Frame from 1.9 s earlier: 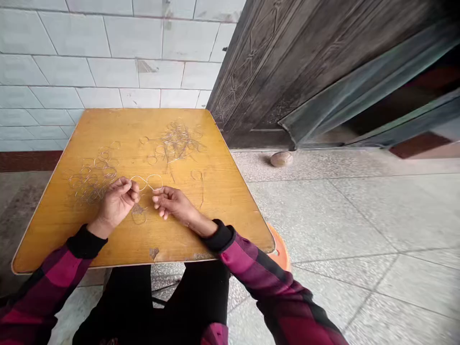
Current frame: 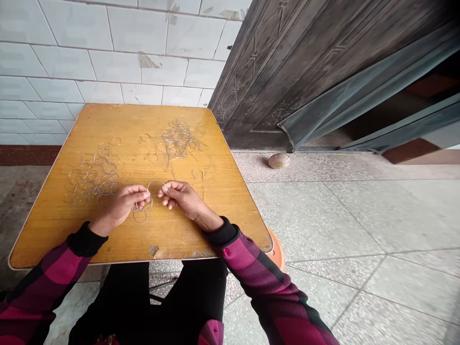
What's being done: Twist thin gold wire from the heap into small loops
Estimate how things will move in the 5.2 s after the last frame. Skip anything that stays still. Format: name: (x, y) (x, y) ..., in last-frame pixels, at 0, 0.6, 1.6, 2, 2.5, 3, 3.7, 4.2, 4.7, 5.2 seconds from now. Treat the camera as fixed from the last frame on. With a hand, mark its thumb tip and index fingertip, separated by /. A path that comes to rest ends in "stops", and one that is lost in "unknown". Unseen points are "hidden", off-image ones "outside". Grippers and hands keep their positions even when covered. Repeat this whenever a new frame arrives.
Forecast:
thin wavy gold wire: (153, 183) (154, 182) (153, 194) (159, 200) (157, 202) (153, 182) (158, 179) (150, 178) (161, 190) (173, 200)
left hand: (150, 194)/(148, 199) (150, 197)/(149, 202) (148, 198)/(146, 204) (152, 202)/(153, 194) (152, 202)/(150, 206) (147, 191)/(145, 197) (152, 168)/(152, 173) (141, 157)/(139, 165) (153, 169)/(151, 171) (165, 177)/(165, 179)
right hand: (162, 188)/(161, 193) (161, 188)/(161, 194) (161, 197)/(155, 196) (159, 193)/(166, 203) (158, 194)/(162, 204) (153, 199)/(148, 194) (162, 189)/(162, 194) (154, 199)/(155, 208) (180, 178)/(180, 184) (165, 186)/(166, 189)

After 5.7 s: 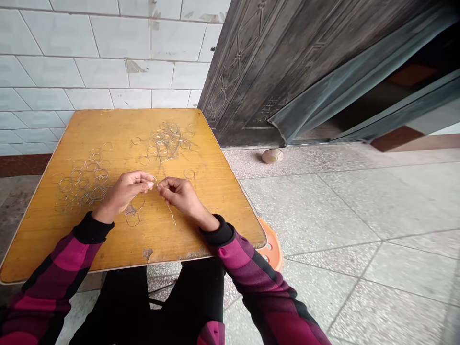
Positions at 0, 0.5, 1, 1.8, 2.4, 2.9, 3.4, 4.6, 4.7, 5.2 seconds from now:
thin wavy gold wire: (167, 203) (166, 205) (162, 212) (160, 213) (163, 210) (159, 200) (165, 210) (150, 196) (150, 193) (140, 190)
left hand: (154, 185)/(154, 182) (155, 181)/(154, 186) (154, 178)/(152, 187) (153, 180)/(154, 187) (150, 177)/(151, 187) (155, 197)/(156, 195) (156, 194)/(153, 193) (153, 181)/(148, 184) (151, 180)/(146, 181) (134, 167)/(129, 171)
right hand: (157, 189)/(159, 192) (157, 185)/(158, 188) (154, 189)/(150, 192) (154, 190)/(155, 195) (156, 190)/(154, 190) (152, 198)/(155, 201) (153, 198)/(154, 198) (150, 197)/(150, 194) (148, 198)/(149, 196) (143, 212)/(145, 210)

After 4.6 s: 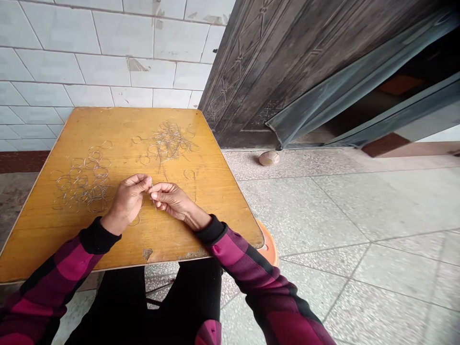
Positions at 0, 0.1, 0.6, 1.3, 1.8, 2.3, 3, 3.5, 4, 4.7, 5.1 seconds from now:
thin wavy gold wire: (152, 196) (151, 192) (141, 189) (158, 202) (163, 205) (162, 203) (182, 206) (187, 203) (181, 197) hidden hidden
left hand: (154, 180)/(149, 183) (153, 179)/(148, 180) (135, 166)/(131, 169) (155, 179)/(152, 182) (151, 184)/(153, 175) (152, 181)/(154, 175) (152, 182)/(153, 176) (152, 182)/(153, 178) (160, 197)/(175, 191) (170, 201)/(174, 190) (170, 200)/(175, 190)
right hand: (152, 196)/(151, 193) (149, 197)/(149, 195) (144, 211)/(146, 210) (150, 197)/(153, 198) (153, 197)/(160, 200) (153, 195)/(159, 198) (175, 194)/(179, 197) (191, 193)/(190, 195) (182, 191)/(175, 189) (183, 197)/(182, 197) (183, 200)/(182, 198)

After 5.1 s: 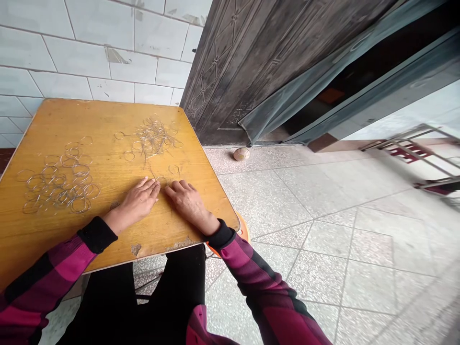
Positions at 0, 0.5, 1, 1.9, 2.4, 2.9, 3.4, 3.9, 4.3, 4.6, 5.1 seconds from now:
thin curled gold wire: (118, 212) (118, 212) (118, 212) (118, 212) (118, 212) (118, 212) (118, 212) (118, 212) (126, 201) (124, 199) (121, 191)
left hand: (156, 196)/(161, 185) (157, 197)/(162, 186) (156, 196)/(161, 183) (139, 182)/(144, 179) (112, 200)/(117, 201) (117, 199)/(116, 206) (108, 193)/(118, 193) (114, 195)/(116, 201) (118, 195)/(125, 196) (125, 197)/(136, 195) (129, 204)/(135, 194)
right hand: (169, 194)/(168, 193) (178, 189)/(170, 183) (183, 184)/(177, 180) (179, 188)/(180, 191) (168, 189)/(169, 188) (135, 195)/(135, 194) (127, 199)/(129, 196) (125, 211)/(128, 208) (139, 213)/(137, 215) (141, 209)/(138, 213) (145, 188)/(148, 189)

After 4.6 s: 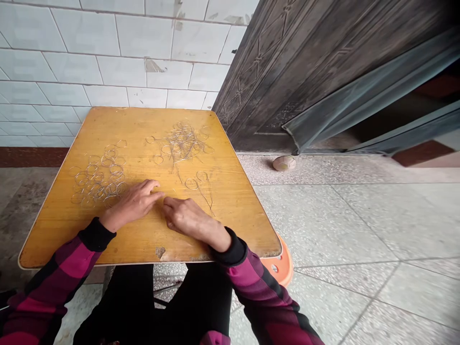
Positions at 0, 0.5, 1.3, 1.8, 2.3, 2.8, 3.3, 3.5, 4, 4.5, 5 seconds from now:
thin curled gold wire: (159, 203) (164, 198) (154, 197) (148, 196) (145, 195) (150, 198) (130, 195) (132, 193) (145, 193) (159, 193) (156, 201)
left hand: (152, 199)/(163, 198) (158, 207)/(163, 198) (155, 196)/(156, 196) (145, 188)/(147, 173) (152, 198)/(149, 201) (157, 191)/(157, 196) (137, 175)/(136, 180) (133, 172)/(131, 177) (134, 171)/(131, 174) (157, 188)/(158, 187) (147, 195)/(155, 189)
right hand: (167, 213)/(164, 216) (175, 194)/(177, 194) (168, 195)/(167, 196) (166, 209)/(159, 210) (166, 211)/(157, 210) (156, 198)/(161, 204) (144, 202)/(142, 215) (141, 207)/(139, 219) (161, 194)/(163, 202) (157, 193)/(156, 191) (160, 207)/(160, 213)

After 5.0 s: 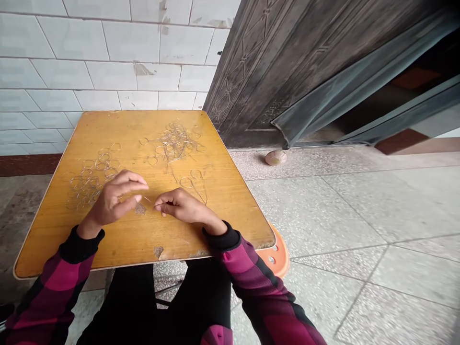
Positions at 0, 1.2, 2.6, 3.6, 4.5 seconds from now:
thin curled gold wire: (147, 200) (153, 204) (139, 189) (147, 197) (142, 204)
left hand: (142, 196)/(150, 190) (153, 200)/(148, 209) (131, 176)/(128, 188) (146, 186)/(143, 196) (139, 180)/(136, 189)
right hand: (156, 207)/(156, 213) (154, 207)/(154, 210) (155, 221)/(175, 221) (148, 199)/(153, 210) (155, 219)/(163, 231)

